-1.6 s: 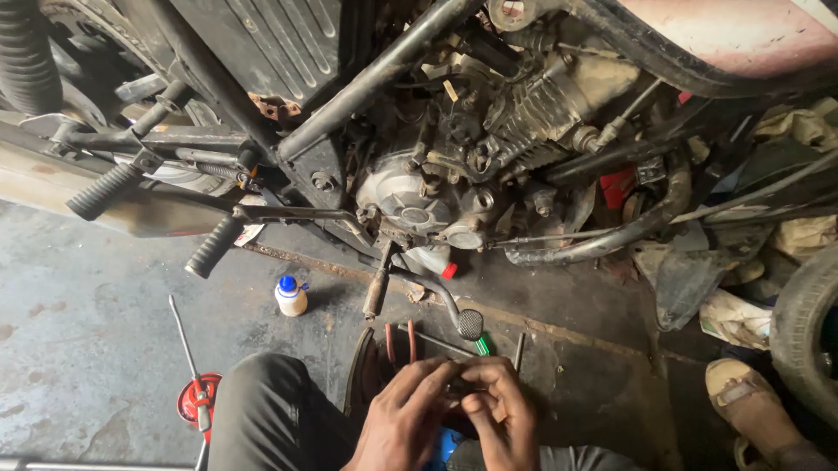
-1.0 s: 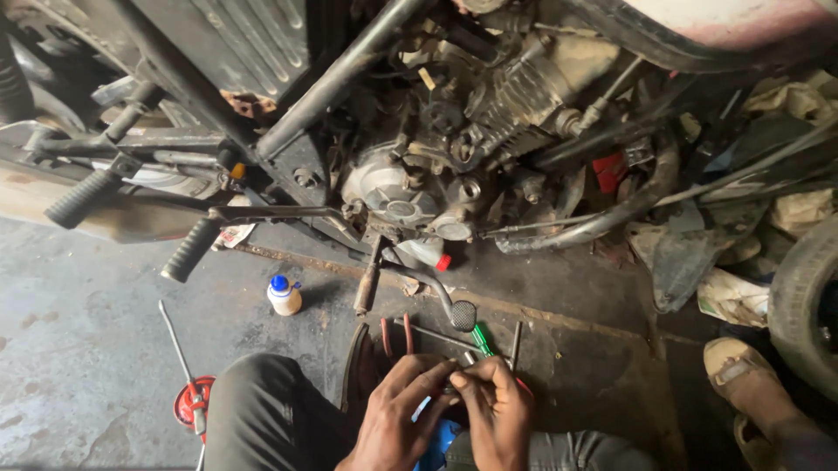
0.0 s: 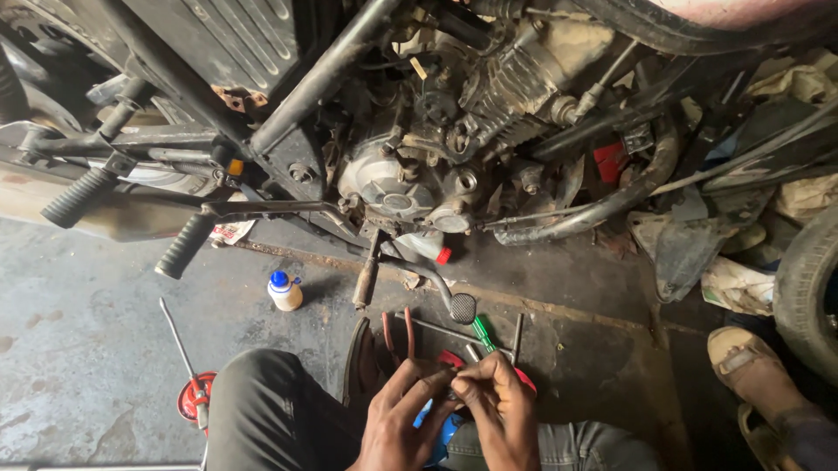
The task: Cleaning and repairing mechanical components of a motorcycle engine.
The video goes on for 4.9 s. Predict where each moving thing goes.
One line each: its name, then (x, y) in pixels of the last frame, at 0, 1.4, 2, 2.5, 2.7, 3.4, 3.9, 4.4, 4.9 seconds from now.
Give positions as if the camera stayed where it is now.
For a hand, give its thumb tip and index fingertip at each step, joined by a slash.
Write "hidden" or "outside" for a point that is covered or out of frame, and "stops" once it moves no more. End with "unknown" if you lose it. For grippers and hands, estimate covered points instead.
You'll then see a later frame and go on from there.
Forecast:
left hand: (456, 402)/(450, 373) (446, 400)/(438, 369) (447, 399)/(443, 363) (448, 397)/(445, 369) (447, 396)/(445, 369) (451, 392)/(450, 362) stops
right hand: (458, 382)/(463, 383) (457, 382)/(454, 377) (459, 388)/(453, 366) (463, 380)/(453, 372) (459, 390)/(461, 365) (466, 382)/(465, 377) (463, 388)/(467, 373) stops

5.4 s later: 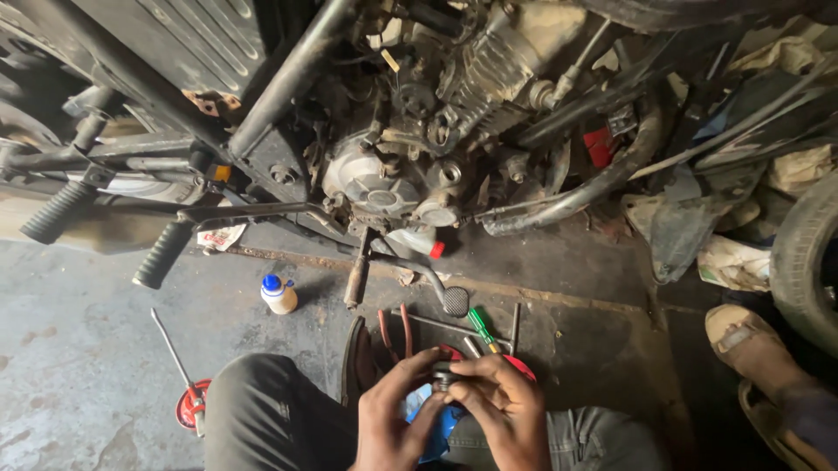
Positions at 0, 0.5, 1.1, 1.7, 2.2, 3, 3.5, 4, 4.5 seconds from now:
left hand: (446, 393)/(436, 351) (451, 393)/(444, 353) (446, 388)/(439, 346) (445, 390)/(445, 348) (447, 397)/(443, 359) (439, 392)/(424, 358) (444, 400)/(434, 373) (438, 393)/(424, 357) (450, 395)/(446, 355)

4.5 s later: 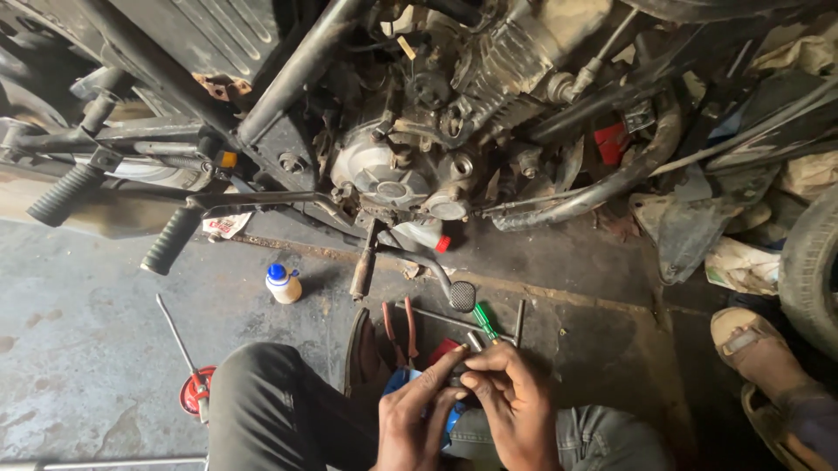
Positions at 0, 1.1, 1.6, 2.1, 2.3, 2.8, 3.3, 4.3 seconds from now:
right hand: (470, 379)/(473, 368) (470, 370)/(475, 361) (481, 368)/(470, 359) (458, 376)/(467, 358) (457, 375)/(469, 353) (454, 381)/(459, 351) (460, 388)/(476, 369) (474, 385)/(475, 362)

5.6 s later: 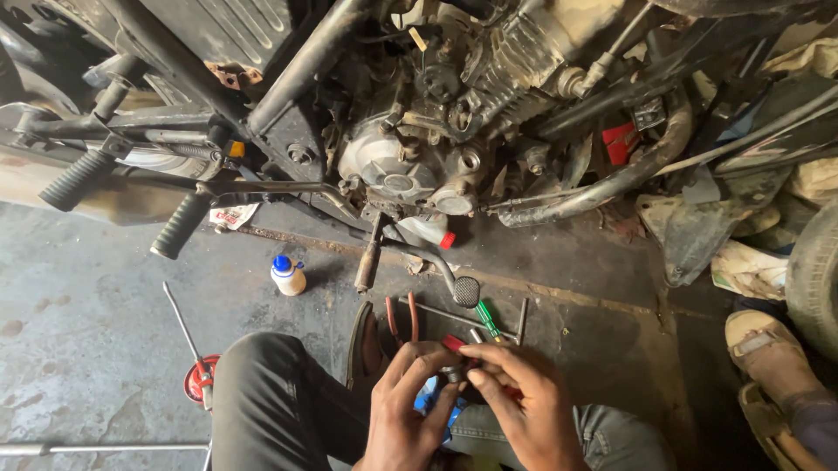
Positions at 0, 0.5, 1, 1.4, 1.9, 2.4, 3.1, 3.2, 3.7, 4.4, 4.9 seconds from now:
small dark round metal engine part: (454, 374) (454, 370) (464, 377) (409, 354) (380, 354) (395, 369) (391, 371) stops
green-handled screwdriver with yellow shaft: (496, 335) (496, 335) (496, 335) (496, 335) (496, 335) (494, 329) (436, 396) (417, 405) (378, 412) (365, 414) (333, 424)
left hand: (456, 386)/(454, 359) (458, 391)/(447, 357) (469, 394)/(461, 357) (412, 353)/(409, 344) (387, 345)/(392, 341) (393, 351)/(402, 369) (376, 347)/(405, 367) stops
right hand: (475, 374)/(470, 351) (476, 371)/(471, 351) (481, 374)/(482, 368) (528, 339)/(509, 337) (498, 343)/(506, 341) (510, 355)/(515, 348) (457, 392)/(464, 383) (444, 396)/(450, 390) (418, 398)/(424, 393) (417, 396)/(420, 399) (402, 401)/(405, 401)

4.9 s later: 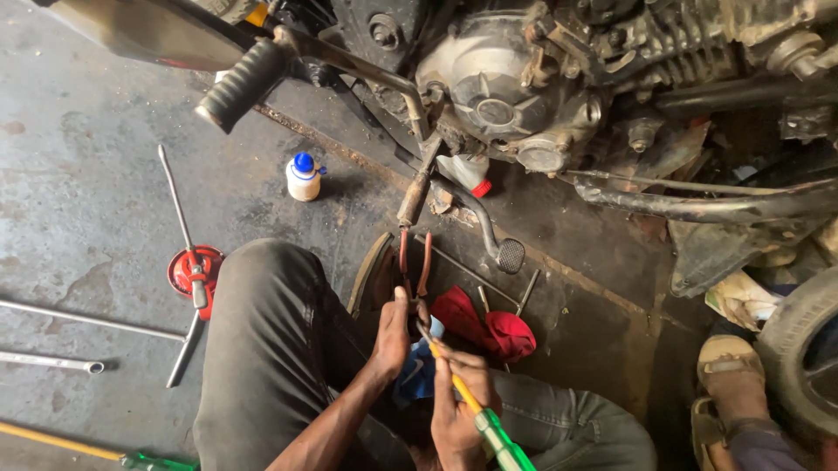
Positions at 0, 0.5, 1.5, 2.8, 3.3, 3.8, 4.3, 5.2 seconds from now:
small dark round metal engine part: (414, 326) (417, 324) (424, 323) (426, 320) (409, 310) (410, 311) (411, 319) (420, 319)
green-handled screwdriver with yellow shaft: (478, 411) (477, 412) (558, 393) (482, 407) (500, 414) (461, 408) (541, 404) (505, 396)
left hand: (397, 289)/(422, 324) (402, 291)/(424, 329) (432, 300)/(441, 313) (414, 294)/(429, 325) (397, 284)/(417, 309) (398, 285)/(419, 313) (392, 290)/(426, 313) (408, 291)/(431, 319)
right hand: (440, 360)/(444, 361) (444, 364)/(449, 364) (503, 351)/(500, 331) (430, 357)/(432, 346) (457, 363)/(453, 352) (423, 350)/(433, 352) (487, 358)/(494, 355) (446, 347)/(457, 345)

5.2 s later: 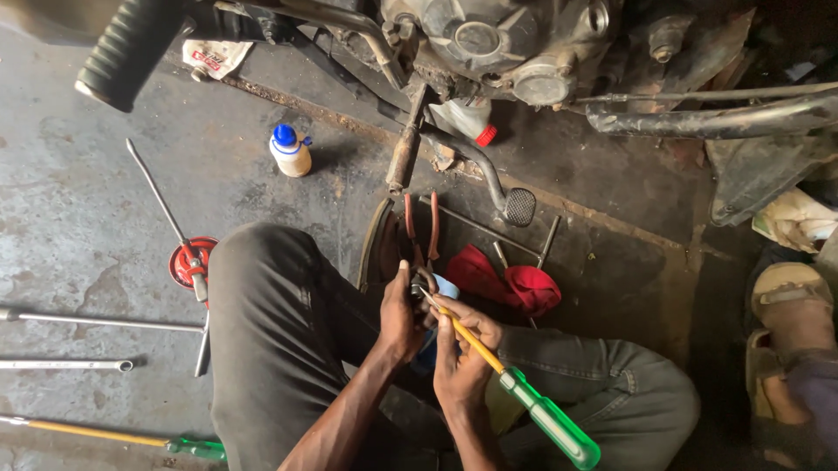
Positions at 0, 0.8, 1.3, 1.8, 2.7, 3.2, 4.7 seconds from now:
small dark round metal engine part: (418, 289) (427, 292) (434, 290) (434, 294) (438, 298) (432, 304) (426, 301)
green-handled screwdriver with yellow shaft: (500, 370) (532, 365) (547, 360) (533, 363) (563, 373) (542, 374) (495, 405)
left hand: (402, 261)/(429, 288) (416, 265)/(446, 278) (419, 264)/(448, 288) (418, 263)/(448, 293) (429, 272)/(450, 290) (415, 265)/(440, 298) (411, 270)/(430, 299)
right hand: (445, 317)/(456, 313) (464, 318)/(481, 315) (472, 315)/(494, 312) (463, 316)/(481, 313) (496, 311)/(511, 311) (470, 326)/(482, 321) (439, 335)/(448, 334)

